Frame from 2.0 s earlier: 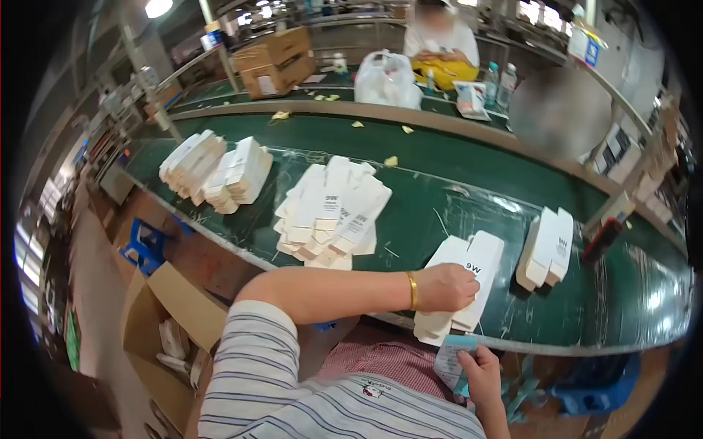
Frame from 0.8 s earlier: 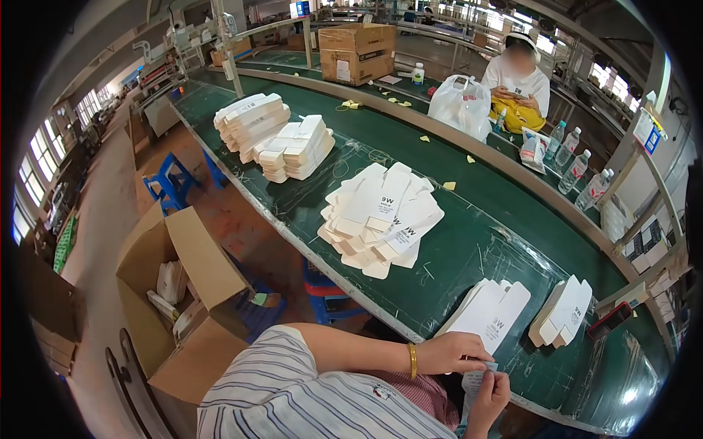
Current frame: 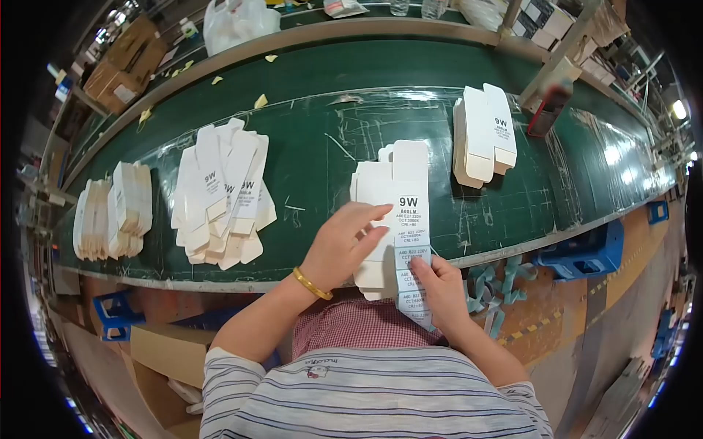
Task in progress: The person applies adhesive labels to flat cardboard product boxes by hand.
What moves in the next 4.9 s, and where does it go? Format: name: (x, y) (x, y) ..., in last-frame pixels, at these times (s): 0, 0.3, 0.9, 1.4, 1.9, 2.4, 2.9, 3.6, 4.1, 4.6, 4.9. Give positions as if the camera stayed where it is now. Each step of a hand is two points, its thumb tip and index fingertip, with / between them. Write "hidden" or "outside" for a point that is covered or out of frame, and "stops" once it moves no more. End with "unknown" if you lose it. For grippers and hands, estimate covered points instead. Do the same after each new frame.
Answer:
blue-backed strip of adhesive labels: (413, 280) (414, 267) (424, 256) (425, 252) (425, 251) (423, 257) (436, 288) (441, 298) (431, 285) (432, 283) (426, 276)
flat white 9W box: (393, 214) (393, 214) (393, 214) (393, 214) (393, 214) (393, 214) (393, 214) (393, 209) (242, 195) stops
left hand: (381, 236)/(389, 212) (372, 248)/(378, 232) (381, 239)/(397, 220) (386, 236)/(402, 218) (388, 234)/(403, 215) (388, 230)/(406, 214) (400, 233)/(418, 218) (400, 251)/(402, 246) (318, 265)/(321, 246) (418, 287)/(427, 269) (411, 271)/(418, 258)
right hand: (415, 260)/(405, 264) (415, 248)/(405, 251) (423, 239)/(414, 244) (422, 240)/(415, 247) (422, 239)/(414, 247) (422, 250)/(414, 256) (436, 291)/(431, 291) (441, 299)/(436, 297) (436, 294)/(429, 286) (430, 292)/(429, 269) (425, 273)/(423, 270)

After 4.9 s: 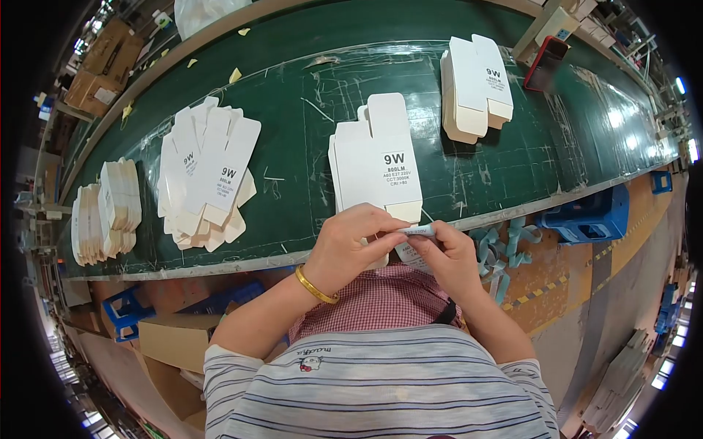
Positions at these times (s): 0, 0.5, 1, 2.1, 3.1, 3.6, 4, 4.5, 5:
blue-backed strip of adhesive labels: (414, 244) (411, 234) (407, 213) (408, 216) (413, 271) (424, 286) (416, 283) (415, 262) (416, 252)
flat white 9W box: (378, 173) (378, 173) (378, 173) (378, 173) (378, 173) (373, 170) (202, 170) (221, 172) (221, 172)
left hand: (395, 239)/(403, 223) (374, 202)/(381, 180) (359, 203)/(380, 180) (365, 199)/(381, 179) (380, 204)/(401, 179) (369, 210)/(368, 206) (219, 223)/(214, 208) (394, 268)/(403, 246) (395, 248)/(403, 231)
right hand: (413, 240)/(411, 236) (412, 211)/(407, 222) (409, 189)/(400, 201) (408, 190)/(399, 201) (410, 260)/(404, 263) (421, 277)/(413, 272) (407, 278)/(405, 265) (414, 268)/(416, 241) (415, 247)/(421, 246)

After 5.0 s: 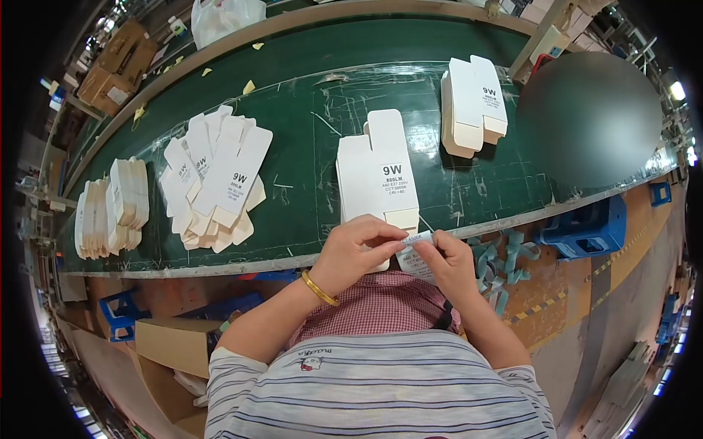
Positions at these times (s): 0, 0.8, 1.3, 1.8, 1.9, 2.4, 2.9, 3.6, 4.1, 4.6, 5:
blue-backed strip of adhesive labels: (415, 254) (407, 241) (407, 226) (403, 219) (404, 218) (403, 217) (404, 216) (407, 258) (413, 281) (413, 287) (412, 273)
flat white 9W box: (378, 184) (378, 184) (378, 184) (378, 184) (378, 184) (378, 184) (378, 184) (378, 184) (379, 184) (241, 155) (232, 175)
left hand: (396, 248)/(404, 233) (386, 224)/(393, 213) (361, 212)/(377, 193) (364, 212)/(381, 190) (363, 211)/(380, 190) (368, 207)/(380, 186) (370, 207)/(383, 184) (372, 205)/(394, 182) (390, 216)/(393, 204) (226, 205)/(226, 195) (391, 283)/(400, 252)
right hand: (414, 249)/(420, 250) (409, 231)/(417, 240) (410, 202)/(407, 220) (406, 197)/(402, 213) (407, 196)/(401, 210) (406, 197)/(401, 211) (407, 198)/(400, 211) (408, 251)/(407, 253) (413, 287)/(407, 276) (410, 288)/(405, 277) (412, 270)/(413, 264)

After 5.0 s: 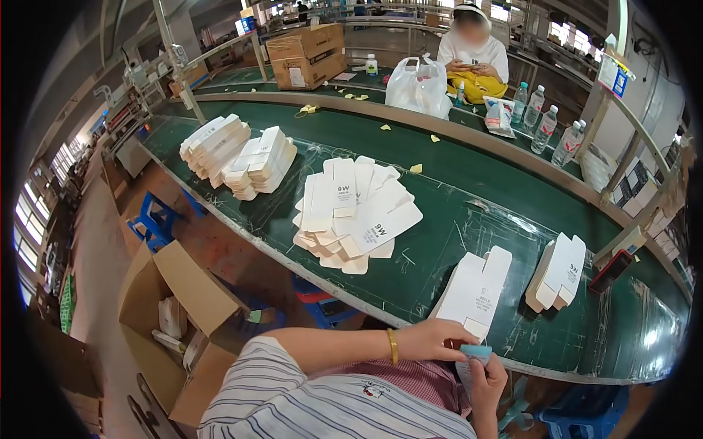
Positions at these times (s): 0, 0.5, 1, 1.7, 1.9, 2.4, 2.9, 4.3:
blue-backed strip of adhesive labels: (472, 363) (480, 351) (480, 341) (477, 334) (479, 328) (479, 327) (479, 329) (463, 373)
flat white 9W box: (472, 293) (472, 293) (472, 293) (472, 293) (472, 293) (472, 293) (472, 293) (432, 251)
left hand: (460, 360)/(475, 344) (472, 343)/(480, 334) (476, 326)/(485, 320) (463, 299)/(475, 292) (458, 303)/(475, 297) (457, 304)/(477, 296) (461, 303)/(481, 298) (417, 276)/(420, 271)
right hand: (470, 363)/(473, 359) (480, 346)/(484, 353) (482, 336)/(481, 337) (487, 319)/(475, 323) (486, 316)/(475, 320) (485, 315)/(474, 320) (483, 318)/(472, 324) (471, 368)/(463, 365)

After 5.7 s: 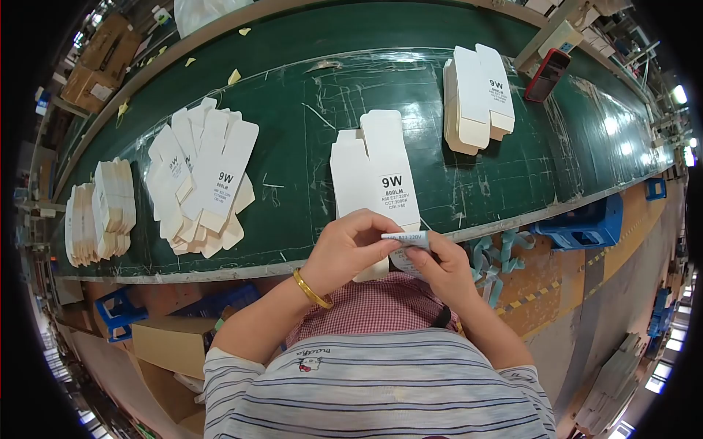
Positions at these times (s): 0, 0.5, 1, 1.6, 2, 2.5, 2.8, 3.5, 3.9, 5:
blue-backed strip of adhesive labels: (408, 251) (410, 250) (407, 247) (405, 247) (407, 237) (406, 235) (407, 235) (408, 235) (412, 248) (421, 282)
flat white 9W box: (376, 193) (376, 193) (376, 193) (376, 193) (376, 193) (376, 193) (376, 193) (376, 193) (376, 193) (251, 161)
left hand: (395, 246)/(400, 230) (393, 237)/(400, 222) (393, 233)/(397, 222) (387, 223)/(393, 210) (358, 224)/(374, 204) (359, 224)/(378, 202) (360, 222)/(380, 201) (363, 222)/(382, 201) (367, 219)/(390, 197) (231, 226)/(229, 219)
right hand: (409, 252)/(406, 241) (409, 239)/(407, 233) (405, 236)/(405, 224) (409, 233)/(409, 242) (409, 215)/(401, 224) (407, 213)/(399, 222) (406, 213)/(400, 223) (406, 213)/(399, 224) (406, 230)/(403, 236) (418, 280)/(413, 269)

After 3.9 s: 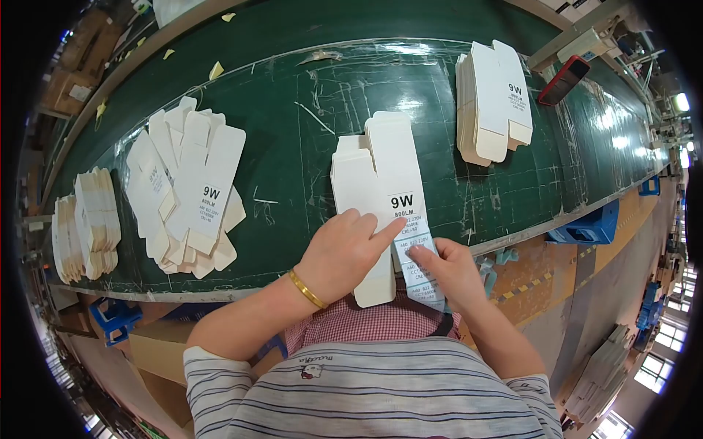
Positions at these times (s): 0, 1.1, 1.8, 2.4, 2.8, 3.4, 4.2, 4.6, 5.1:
blue-backed strip of adhesive labels: (421, 271) (431, 309) (425, 293) (418, 274) (419, 259) (418, 259) (418, 261) (423, 292) (431, 314)
flat white 9W box: (380, 206) (239, 175) (188, 191) stops
left hand: (375, 245)/(401, 221) (224, 271)/(221, 266) (409, 301)/(420, 279) (389, 247)/(397, 226) (371, 250)/(392, 231) (373, 247)/(393, 225) (378, 241)/(397, 217) (376, 250)/(398, 231) (409, 257)/(406, 251)
right hand: (415, 253)/(411, 257) (428, 308)/(422, 295) (421, 298)/(419, 283) (420, 254)/(408, 259) (421, 232)/(407, 242) (417, 231)/(405, 240) (416, 235)/(406, 243) (424, 287)/(418, 289) (428, 307)/(421, 306)

